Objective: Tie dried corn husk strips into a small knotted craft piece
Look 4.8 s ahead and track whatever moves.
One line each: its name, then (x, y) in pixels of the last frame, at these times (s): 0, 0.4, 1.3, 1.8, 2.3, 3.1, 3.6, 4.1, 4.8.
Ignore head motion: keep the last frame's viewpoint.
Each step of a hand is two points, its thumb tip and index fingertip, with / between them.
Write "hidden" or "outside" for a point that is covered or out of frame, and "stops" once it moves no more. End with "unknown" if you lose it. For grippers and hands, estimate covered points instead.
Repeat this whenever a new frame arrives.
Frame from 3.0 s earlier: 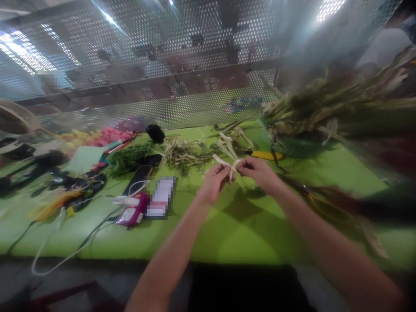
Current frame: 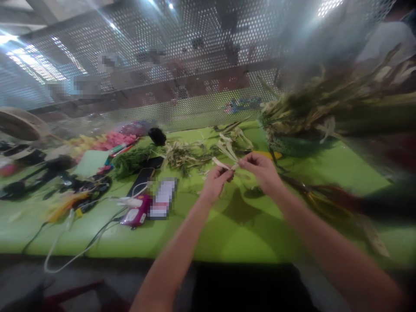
knotted corn husk bundle: (233, 167) (231, 169) (235, 164) (238, 164) (240, 167) (233, 196) (232, 204) stops
wide pale corn husk strip: hidden hidden hidden hidden hidden hidden (228, 149) (230, 150) (235, 155)
left hand: (233, 171)/(232, 170) (234, 171)/(233, 172) (234, 170)/(234, 169) (233, 172)/(235, 171) (236, 179)/(232, 181) (228, 214)/(226, 215) (227, 163)/(226, 167) (230, 158)/(230, 160) (233, 169)/(232, 169)
right hand: (238, 161)/(243, 165) (233, 169)/(236, 168) (241, 160)/(244, 161) (242, 159)/(246, 161) (242, 160)/(246, 161) (233, 177)/(234, 178) (253, 164)/(251, 165) (251, 165)/(250, 166) (241, 169)/(246, 174)

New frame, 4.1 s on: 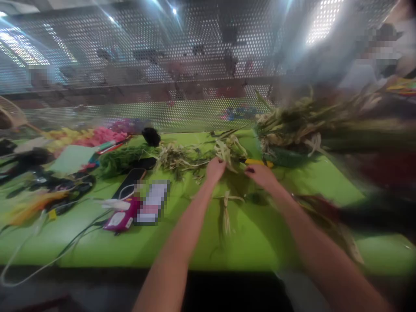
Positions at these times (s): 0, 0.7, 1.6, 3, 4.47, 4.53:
wide pale corn husk strip: (226, 156) (231, 161) (213, 166) (225, 166) stops
left hand: (225, 164)/(225, 166) (227, 175)/(226, 175) (210, 162)/(209, 163) (227, 169)/(231, 171) (224, 168)/(225, 169) (224, 168)/(224, 168)
right hand: (245, 172)/(244, 173) (236, 176)/(240, 181) (224, 165)/(223, 168) (229, 168)/(230, 164) unknown

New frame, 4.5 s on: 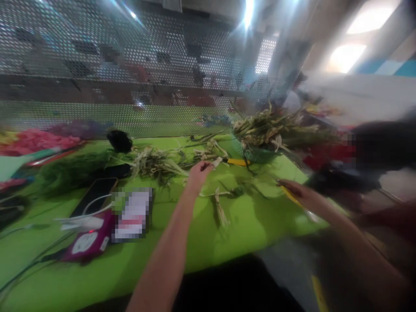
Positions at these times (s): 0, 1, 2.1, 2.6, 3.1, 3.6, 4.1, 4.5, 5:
wide pale corn husk strip: (216, 162) (217, 164) (219, 165) (210, 163) (210, 162) (204, 160) (218, 164) (213, 158) (215, 155)
yellow-handled scissors: (287, 190) (236, 180) (237, 181) (245, 178) hidden hidden hidden (248, 176) (248, 176)
left hand: (214, 166)/(212, 167) (217, 167)/(215, 171) (218, 169)/(216, 173) (210, 165)/(211, 164) (212, 164)/(208, 164) (203, 162)/(203, 163) (212, 171)/(212, 170) (196, 164)/(195, 163) (188, 160)/(185, 160)
right hand: (283, 194)/(278, 181) (234, 188)/(232, 176) (235, 185)/(234, 178) (248, 177)/(243, 171) (210, 161)/(213, 163) (224, 155)/(226, 161) (221, 159)/(223, 161) (229, 153)/(230, 154) (227, 154)/(231, 154)

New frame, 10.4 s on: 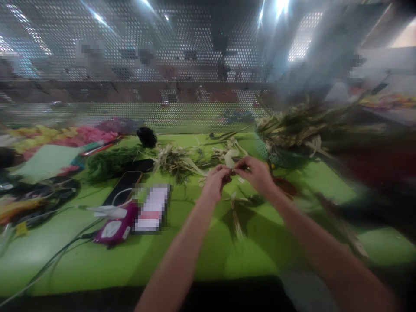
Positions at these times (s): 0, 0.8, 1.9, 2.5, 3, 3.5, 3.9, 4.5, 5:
wide pale corn husk strip: (230, 159) (230, 159) (237, 160) (239, 164) (231, 161) (232, 159) (231, 158) (233, 163) (231, 167)
yellow-handled scissors: hidden hidden hidden hidden (273, 188) (279, 185) (269, 190) (258, 185) (260, 183)
left hand: (231, 172)/(227, 171) (232, 170)/(227, 170) (236, 170)/(233, 171) (236, 166)/(232, 167) (229, 163)/(226, 166) (229, 164)/(225, 166) (228, 163)/(226, 166) (234, 165)/(230, 169) (235, 166)/(231, 169)
right hand: (235, 169)/(235, 168) (235, 169)/(235, 169) (237, 167)/(240, 164) (236, 166)/(238, 166) (279, 187)/(276, 183) (279, 191)/(274, 181) (264, 198)/(261, 185) (251, 193)/(250, 184) (254, 190)/(253, 182)

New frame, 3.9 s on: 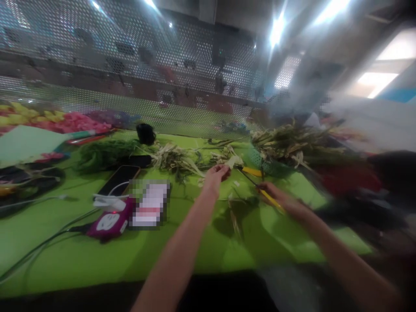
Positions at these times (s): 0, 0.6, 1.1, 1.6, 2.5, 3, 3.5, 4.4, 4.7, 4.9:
wide pale corn husk strip: (234, 161) (236, 166) (233, 170) (233, 169) hidden hidden (220, 166) (241, 165) (241, 165) (238, 168)
yellow-handled scissors: (263, 192) (256, 186) (256, 186) (265, 187) hidden hidden hidden hidden hidden hidden
right hand: (260, 198)/(256, 188) (250, 193)/(248, 186) (251, 192)/(250, 185) (264, 184)/(259, 179) (186, 197)/(177, 200) (171, 207)/(160, 211) (220, 171)/(218, 166) (242, 167)/(243, 169) (243, 167)/(244, 169) (240, 170)/(241, 172)

